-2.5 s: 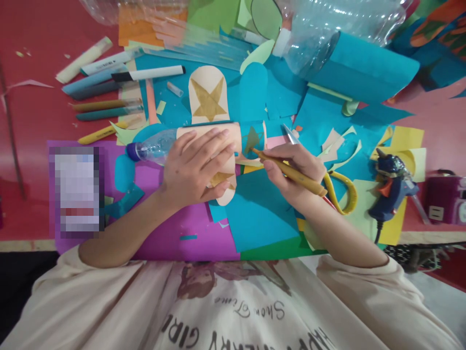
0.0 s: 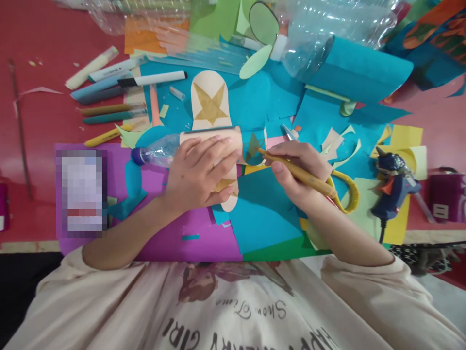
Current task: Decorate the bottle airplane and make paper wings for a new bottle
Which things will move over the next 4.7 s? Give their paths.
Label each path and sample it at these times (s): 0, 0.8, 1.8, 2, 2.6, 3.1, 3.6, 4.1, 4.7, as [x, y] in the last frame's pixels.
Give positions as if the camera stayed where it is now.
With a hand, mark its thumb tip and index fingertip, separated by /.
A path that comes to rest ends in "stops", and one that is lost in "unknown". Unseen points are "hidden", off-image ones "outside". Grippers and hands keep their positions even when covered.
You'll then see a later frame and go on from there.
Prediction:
gold marker: [299, 173] [285, 172] [289, 174] [285, 173] [287, 173] [289, 174] [289, 174] [285, 173] [307, 174]
left hand: [236, 190]/[245, 152] [240, 180]/[245, 143] [240, 194]/[246, 164] [241, 194]/[246, 163] [241, 193]/[248, 161] [241, 193]/[248, 162] stops
right hand: [268, 166]/[265, 156] [254, 166]/[255, 162] [257, 166]/[257, 162] [255, 165]/[253, 162] [257, 163]/[255, 163] [258, 165]/[256, 165] [258, 165]/[258, 164] [255, 165]/[252, 162] [271, 160]/[272, 162]

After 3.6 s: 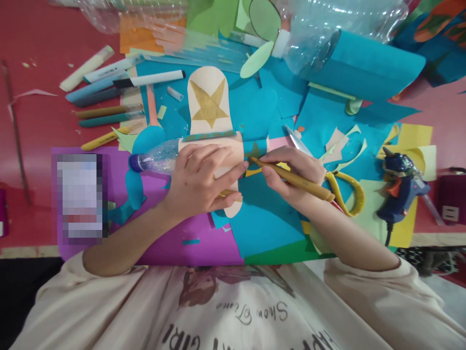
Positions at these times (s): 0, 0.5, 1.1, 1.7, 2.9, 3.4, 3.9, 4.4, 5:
gold marker: [293, 179] [289, 177] [312, 179] [311, 179] [309, 176] [311, 175] [324, 176] [300, 178] [300, 178]
left hand: [240, 197]/[246, 166] [240, 196]/[248, 166] [241, 195]/[245, 165] [240, 194]/[248, 163] [238, 194]/[247, 163] [240, 193]/[248, 162] [239, 190]/[244, 160] [240, 192]/[244, 157] [240, 192]/[242, 157]
right hand: [259, 169]/[259, 168] [256, 169]/[253, 167] [274, 164]/[275, 166] [272, 162]/[272, 167] [272, 162]/[271, 163] [274, 160]/[271, 162] [285, 161]/[284, 161] [266, 166]/[267, 166] [264, 164]/[265, 166]

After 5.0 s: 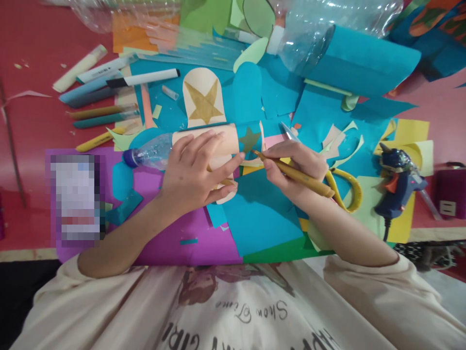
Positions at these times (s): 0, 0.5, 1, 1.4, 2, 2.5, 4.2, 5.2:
bottle airplane with star-decorated paper wings: [204, 146] [204, 146] [204, 146] [204, 146] [204, 146] [204, 146] [205, 155] outside
gold marker: [296, 175] [296, 172] [300, 174] [301, 174] [302, 175] [301, 173] [282, 157] outside
left hand: [237, 190]/[238, 156] [237, 190]/[239, 155] [237, 190]/[241, 154] [237, 190]/[239, 155] [236, 190]/[240, 155] [237, 190]/[236, 156] [209, 208]/[236, 181] [201, 179]/[220, 166]
right hand: [260, 162]/[261, 164] [262, 161]/[262, 163] [264, 159]/[264, 162] [264, 159]/[265, 163] [264, 161]/[266, 165] [265, 159]/[267, 164] [249, 173]/[256, 129] [396, 41]/outside

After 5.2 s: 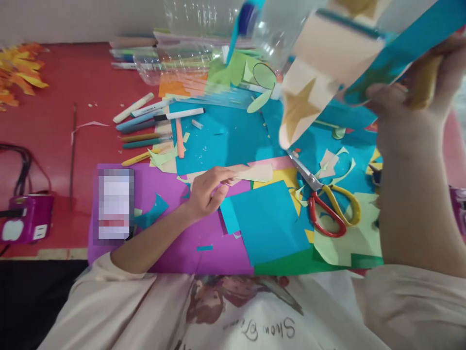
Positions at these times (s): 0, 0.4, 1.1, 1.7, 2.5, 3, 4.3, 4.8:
bottle airplane with star-decorated paper wings: [336, 53] [349, 28] [354, 47] stops
gold marker: [424, 83] [402, 117] [279, 174] [271, 187] [196, 120] stops
peach paper sheet: [246, 173] [246, 173] [246, 173] [246, 173] [246, 173] [230, 174] [279, 194] [234, 164]
left hand: [226, 187]/[239, 178] [220, 157]/[228, 154] [243, 178]/[242, 177] [249, 193]/[246, 191] [224, 172]/[230, 156] [214, 167]/[220, 149] [166, 177]/[194, 176] [192, 171]/[174, 150]
right hand: [363, 96]/[414, 55] [361, 104]/[409, 58] [269, 167]/[262, 173] [255, 186]/[258, 191] [259, 178]/[256, 167] [263, 171]/[257, 171] unknown

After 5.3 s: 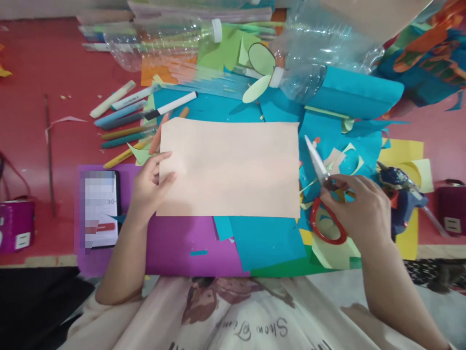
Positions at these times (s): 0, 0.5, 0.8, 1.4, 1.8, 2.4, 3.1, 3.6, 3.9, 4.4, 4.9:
peach paper sheet: [229, 169] [230, 170] [231, 170] [235, 169] [242, 181] [230, 173] [241, 186] [242, 193] [238, 179] [235, 184] [237, 184]
scissors with red and yellow handles: [328, 189] [345, 181] stops
left hand: [181, 172]/[171, 154] [182, 173]/[173, 156] [181, 173]/[174, 157] [212, 201]/[213, 175] [232, 228]/[237, 208] [204, 217]/[219, 206] [224, 228]/[227, 220] [226, 226]/[228, 230] [220, 206]/[219, 213] [219, 195]/[220, 195] [219, 188]/[223, 189]
right hand: [323, 186]/[323, 183] [344, 155]/[359, 139] [329, 95]/[353, 68] [267, 211]/[260, 184] [276, 223]/[264, 212] [297, 202]/[288, 189] [294, 226]/[287, 220] [280, 275]/[261, 261] [267, 220]/[253, 209] [284, 204]/[291, 208] [256, 218]/[248, 198]

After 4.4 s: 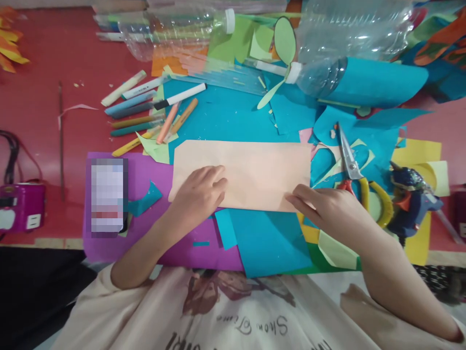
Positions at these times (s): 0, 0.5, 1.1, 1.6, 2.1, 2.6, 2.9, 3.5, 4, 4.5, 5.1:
left hand: [223, 187]/[224, 188] [224, 180]/[227, 182] [223, 197]/[231, 181] [222, 197]/[229, 178] [221, 196]/[228, 178] [222, 196]/[227, 177] [221, 195]/[227, 176] [222, 197]/[227, 175] [229, 198]/[229, 175] [233, 202]/[227, 175] [232, 201]/[241, 186]
right hand: [289, 199]/[296, 204] [260, 212]/[252, 191] [257, 202]/[250, 185] [255, 201]/[251, 181] [254, 200]/[249, 181] [254, 200]/[249, 180] [254, 198]/[248, 179] [255, 198]/[248, 179] [255, 198]/[246, 186] [280, 217]/[264, 207] [280, 217]/[267, 206]

